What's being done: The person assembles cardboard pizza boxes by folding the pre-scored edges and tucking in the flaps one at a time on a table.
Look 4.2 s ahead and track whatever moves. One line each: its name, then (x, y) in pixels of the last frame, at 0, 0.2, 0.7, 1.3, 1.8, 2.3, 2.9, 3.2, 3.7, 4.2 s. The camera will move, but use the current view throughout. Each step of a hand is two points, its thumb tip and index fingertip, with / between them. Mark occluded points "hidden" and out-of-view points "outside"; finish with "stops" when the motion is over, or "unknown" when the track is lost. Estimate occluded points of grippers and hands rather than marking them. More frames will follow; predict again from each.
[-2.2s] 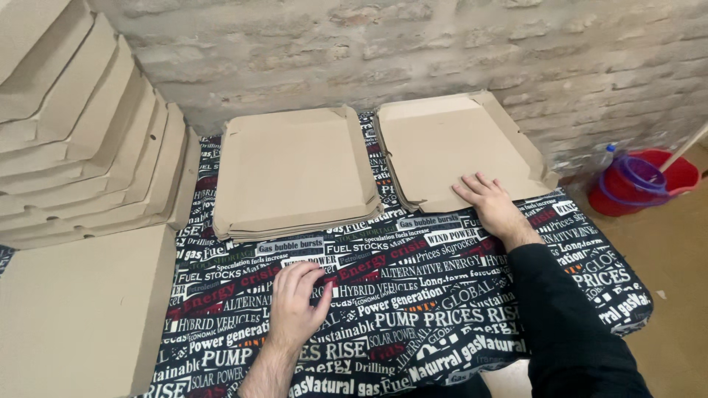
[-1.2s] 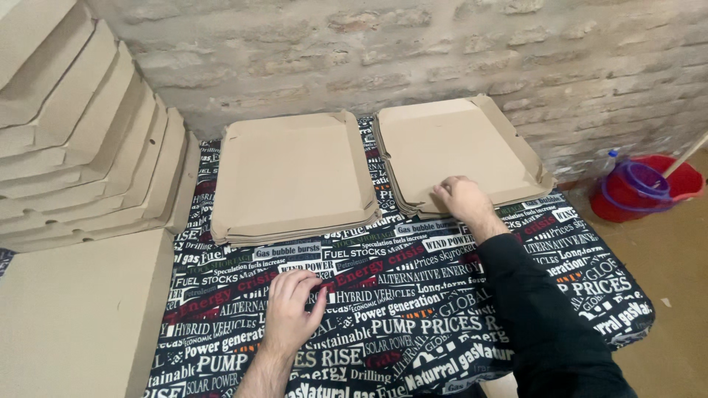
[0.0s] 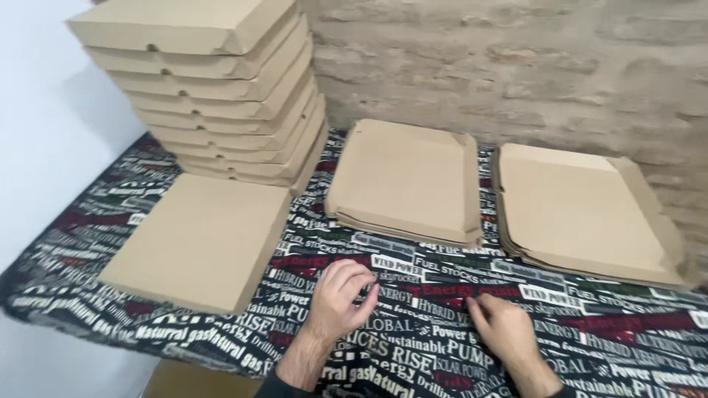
cardboard pizza box lid: (201, 240) (201, 240) (206, 237) (220, 258) (358, 214) (389, 217) (391, 219) (395, 214) (420, 190) (566, 145)
cardboard pizza box base: hidden hidden hidden hidden hidden hidden hidden hidden (388, 280) (395, 228)
left hand: (376, 284)/(373, 280) (277, 281)/(268, 276) (201, 289)/(184, 300) (236, 315)/(215, 310) (393, 307)/(356, 276) (413, 319)/(408, 300) (325, 239)/(301, 227) (324, 237)/(301, 222) (321, 231)/(310, 210) (395, 303)/(400, 276)
right hand: (470, 303)/(478, 313) (470, 303)/(476, 307) (470, 303)/(477, 311) (468, 306)/(476, 310) (448, 327)/(450, 288) (445, 308)/(455, 279) (463, 267)/(474, 257) (466, 261)/(482, 249) (506, 256)/(510, 231) (593, 253)/(607, 235)

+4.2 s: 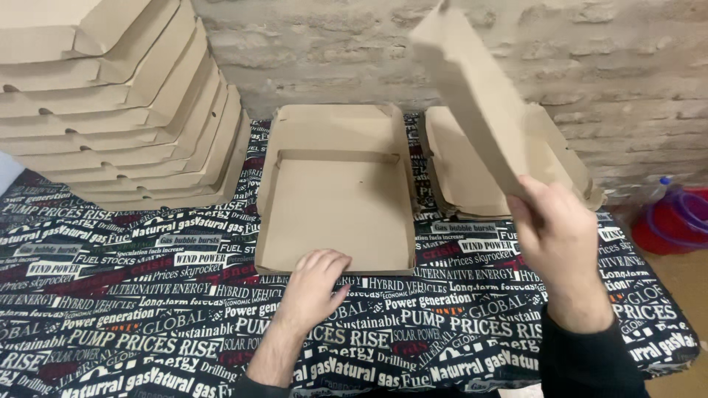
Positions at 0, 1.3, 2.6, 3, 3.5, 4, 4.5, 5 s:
cardboard pizza box lid: (476, 99) (507, 168) stops
cardboard pizza box base: (336, 212) (346, 211) (350, 239) (358, 213) (360, 209) (360, 210) (353, 228) (355, 219)
left hand: (351, 287)/(351, 259) (349, 301)/(339, 280) (247, 290)/(188, 255) (354, 302)/(340, 280) (351, 296)/(345, 288) (341, 301)/(339, 299) (297, 307)/(293, 290) (307, 301)/(285, 264)
right hand: (514, 198)/(523, 179) (368, 271)/(362, 276) (435, 240)/(454, 229) (380, 258)/(373, 253) (373, 271)/(350, 271) (377, 263)/(372, 261) (431, 237)/(457, 203) (384, 275)/(378, 266)

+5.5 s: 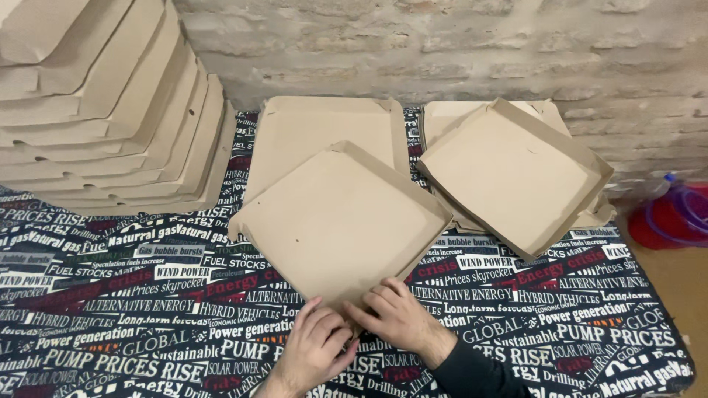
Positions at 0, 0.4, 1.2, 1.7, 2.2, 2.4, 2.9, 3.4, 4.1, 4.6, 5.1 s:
cardboard pizza box lid: (514, 176) (514, 176) (514, 176) (514, 176) (514, 176) (514, 176) (514, 176) (514, 176) (514, 176) (509, 177) (435, 195)
cardboard pizza box base: (343, 227) (340, 230) (342, 287) (340, 383) (358, 309) (356, 313) (349, 350) (328, 262) (301, 179) (335, 176) (335, 176)
left hand: (358, 339)/(349, 332) (352, 342)/(346, 340) (325, 342)/(323, 318) (210, 333)/(140, 310) (332, 342)/(325, 333) (331, 354)/(324, 340) (303, 351)/(299, 360) (274, 302)/(262, 288) (280, 308)/(278, 301) (274, 309)/(271, 305) (301, 316)/(301, 303)
right hand: (371, 305)/(346, 302) (371, 306)/(349, 306) (401, 274)/(445, 249) (409, 290)/(420, 291) (361, 319)/(330, 322) (363, 320)/(334, 324) (397, 300)/(376, 294) (378, 193)/(366, 181) (315, 227)/(318, 200) (451, 194)/(456, 192) (436, 263)/(425, 254)

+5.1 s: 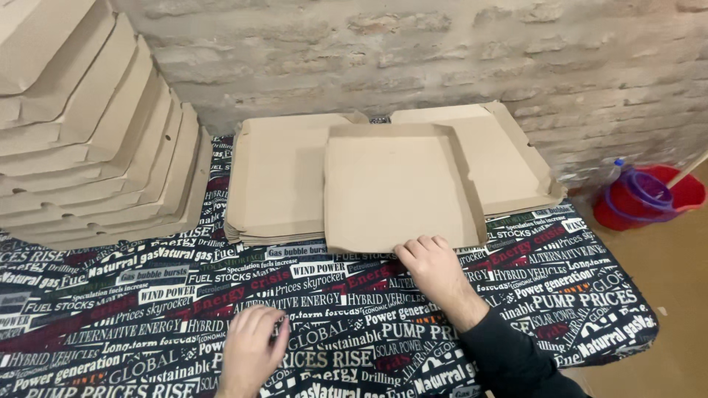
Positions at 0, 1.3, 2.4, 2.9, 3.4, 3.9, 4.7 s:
cardboard pizza box lid: (400, 188) (411, 206) (386, 215) (367, 223) (362, 240) (365, 222) (395, 227)
left hand: (288, 324)/(287, 312) (357, 290)/(352, 274) (280, 255)/(263, 232) (363, 321)/(361, 315) (312, 322)/(308, 299) (275, 317)/(209, 260) (364, 321)/(354, 307)
right hand: (412, 253)/(400, 246) (382, 273)/(378, 271) (423, 256)/(415, 250) (372, 292)/(360, 284) (424, 251)/(464, 229) (429, 254)/(438, 250) (384, 281)/(373, 286)

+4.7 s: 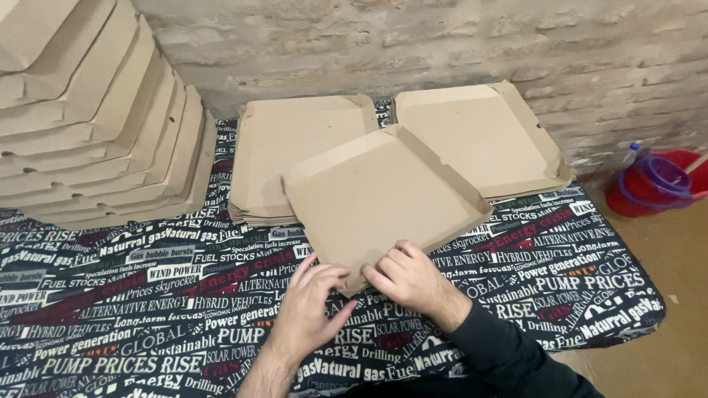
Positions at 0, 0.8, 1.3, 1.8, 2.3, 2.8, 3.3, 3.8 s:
cardboard pizza box lid: (382, 205) (362, 209) (388, 201) (379, 201) (380, 207) (371, 223) (386, 258) (457, 168)
left hand: (357, 301)/(347, 287) (269, 287)/(211, 231) (351, 290)/(343, 283) (352, 294)/(343, 288) (354, 303)/(343, 273) (311, 301)/(308, 307) (272, 322)/(261, 326) (248, 284)/(219, 259)
right hand: (377, 262)/(366, 266) (422, 241)/(437, 224) (376, 266)/(352, 269) (375, 270)/(348, 269) (382, 262)/(366, 266) (481, 220)/(473, 228) (480, 224)/(476, 223) (559, 159)/(557, 164)

